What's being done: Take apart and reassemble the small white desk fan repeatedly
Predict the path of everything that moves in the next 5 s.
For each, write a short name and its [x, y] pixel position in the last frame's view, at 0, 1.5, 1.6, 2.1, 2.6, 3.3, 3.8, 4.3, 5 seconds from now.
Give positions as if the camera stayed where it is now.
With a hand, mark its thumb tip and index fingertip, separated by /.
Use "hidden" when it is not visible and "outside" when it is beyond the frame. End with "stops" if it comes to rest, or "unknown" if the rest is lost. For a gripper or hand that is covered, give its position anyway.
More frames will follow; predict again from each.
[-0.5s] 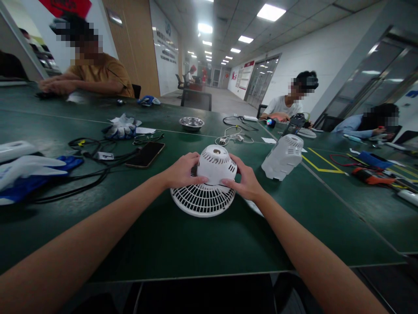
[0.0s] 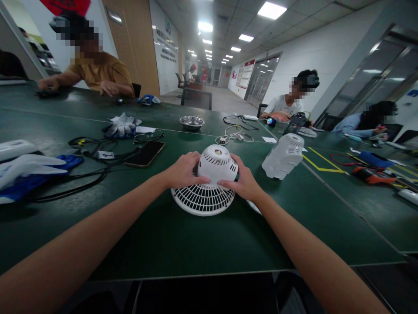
white round fan grille with motor: [203, 191] [203, 192] [204, 191] [208, 190] [210, 189] [209, 188] [209, 185] [209, 175] [223, 156]
small white vented motor cover: [217, 166] [216, 168] [216, 167] [216, 169] [216, 168] [216, 169] [219, 165] [222, 157] [243, 147]
left hand: [208, 180]/[209, 161] [208, 186]/[212, 159] [208, 185]/[211, 159] [209, 189]/[208, 146] [210, 191]/[211, 146] [209, 191]/[213, 148] [215, 187]/[213, 147] [194, 155]/[193, 152] [194, 152]/[196, 152]
right hand: [219, 183]/[226, 153] [217, 185]/[224, 154] [219, 184]/[226, 153] [221, 189]/[224, 155] [224, 191]/[223, 156] [223, 191]/[222, 158] [219, 183]/[228, 150] [230, 173]/[237, 148] [245, 158]/[236, 157]

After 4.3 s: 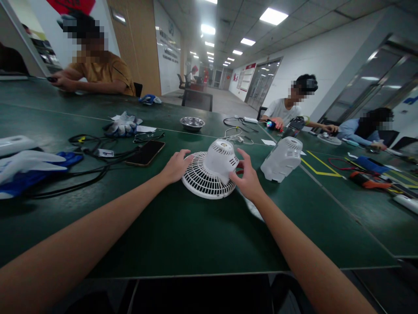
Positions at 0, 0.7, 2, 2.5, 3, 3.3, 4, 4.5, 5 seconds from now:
white round fan grille with motor: [208, 176] [222, 158] [220, 168] stops
small white vented motor cover: [221, 159] [243, 149] hidden [258, 159] [256, 163] [256, 163] [256, 163] hidden hidden
tall white plastic fan housing: [282, 160] [282, 160] [282, 160] [282, 160] [285, 158] [280, 155] [282, 141] [270, 144] [279, 152]
left hand: [194, 155]/[192, 153] [194, 153]/[196, 153] [203, 170]/[201, 170] stops
right hand: [229, 174]/[236, 150] [244, 160]/[235, 159] unknown

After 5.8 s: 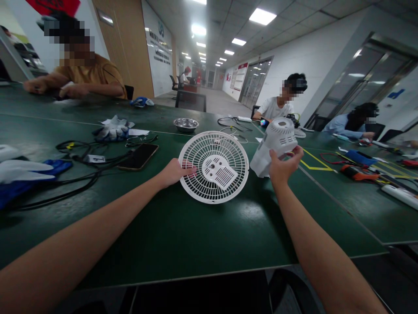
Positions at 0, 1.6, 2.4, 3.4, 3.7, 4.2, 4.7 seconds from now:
white round fan grille with motor: [214, 167] [213, 167] [213, 163] [203, 181] stops
small white vented motor cover: [250, 161] [250, 161] [250, 161] [250, 161] [234, 156] stops
tall white plastic fan housing: [274, 147] [268, 155] stops
left hand: [198, 170]/[197, 171] [197, 170]/[196, 171] [194, 161]/[195, 165] [191, 161]/[194, 162] stops

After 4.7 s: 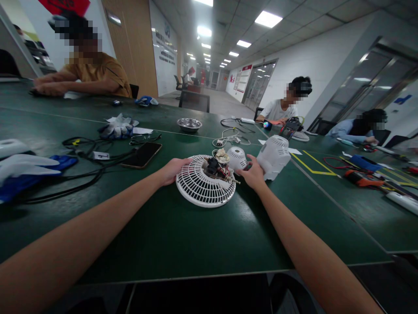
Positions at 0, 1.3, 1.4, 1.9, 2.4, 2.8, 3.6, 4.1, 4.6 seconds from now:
white round fan grille with motor: [206, 181] [207, 182] [207, 182] [207, 185] [203, 193] stops
small white vented motor cover: [237, 159] [233, 151] [230, 151] [219, 163] [216, 166] stops
left hand: [193, 161]/[196, 164] [194, 160]/[193, 156] [195, 161]/[197, 153] [200, 173]/[208, 156] [208, 180]/[209, 166] stops
right hand: [237, 170]/[247, 155] [245, 158]/[242, 152] [238, 162]/[243, 149] [225, 178]/[231, 153] [223, 183]/[225, 158] [222, 182]/[224, 159] [217, 185]/[225, 159] stops

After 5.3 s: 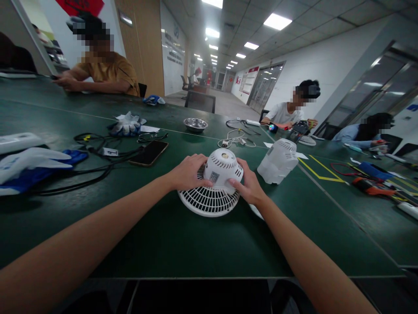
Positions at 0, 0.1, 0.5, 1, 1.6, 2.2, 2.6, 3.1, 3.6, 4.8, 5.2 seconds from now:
white round fan grille with motor: [209, 192] [210, 190] [212, 189] [212, 190] [212, 189] [211, 180] [223, 164] [222, 167] [221, 168] [215, 167] [216, 166]
small white vented motor cover: [223, 169] [223, 169] [219, 170] [219, 171] [220, 171] [224, 163] [242, 150] [236, 164] [246, 161] [255, 170] [255, 170]
left hand: [212, 184]/[214, 163] [211, 180]/[215, 157] [212, 195]/[213, 147] [212, 193]/[217, 152] [214, 195]/[217, 151] [197, 155]/[196, 156] [187, 145]/[195, 151] [204, 164]/[204, 163] [205, 165]/[203, 165] [200, 165]/[198, 166] [200, 165]/[198, 166]
right hand: [228, 180]/[232, 158] [230, 179]/[236, 155] [225, 192]/[230, 156] [227, 193]/[229, 157] [223, 194]/[230, 156] [228, 181]/[238, 153] [242, 167]/[243, 157] [241, 165]/[235, 167] [246, 163]/[256, 154] [264, 167]/[281, 163] [266, 165]/[282, 163]

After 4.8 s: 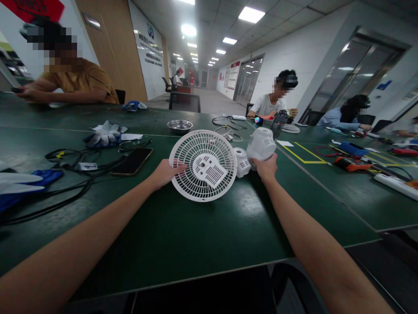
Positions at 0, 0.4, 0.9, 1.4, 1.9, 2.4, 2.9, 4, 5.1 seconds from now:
tall white plastic fan housing: [261, 147] [261, 146] [257, 138] [248, 141] [247, 142] [262, 142] [263, 146] [265, 147] [269, 146]
right hand: [252, 159]/[268, 154] [253, 158]/[269, 154] [248, 151]/[264, 146] [237, 159]/[253, 154] [236, 160]/[251, 156] [252, 157]/[268, 153] [261, 149]/[280, 144] [266, 149]/[288, 136] [271, 147]/[291, 136]

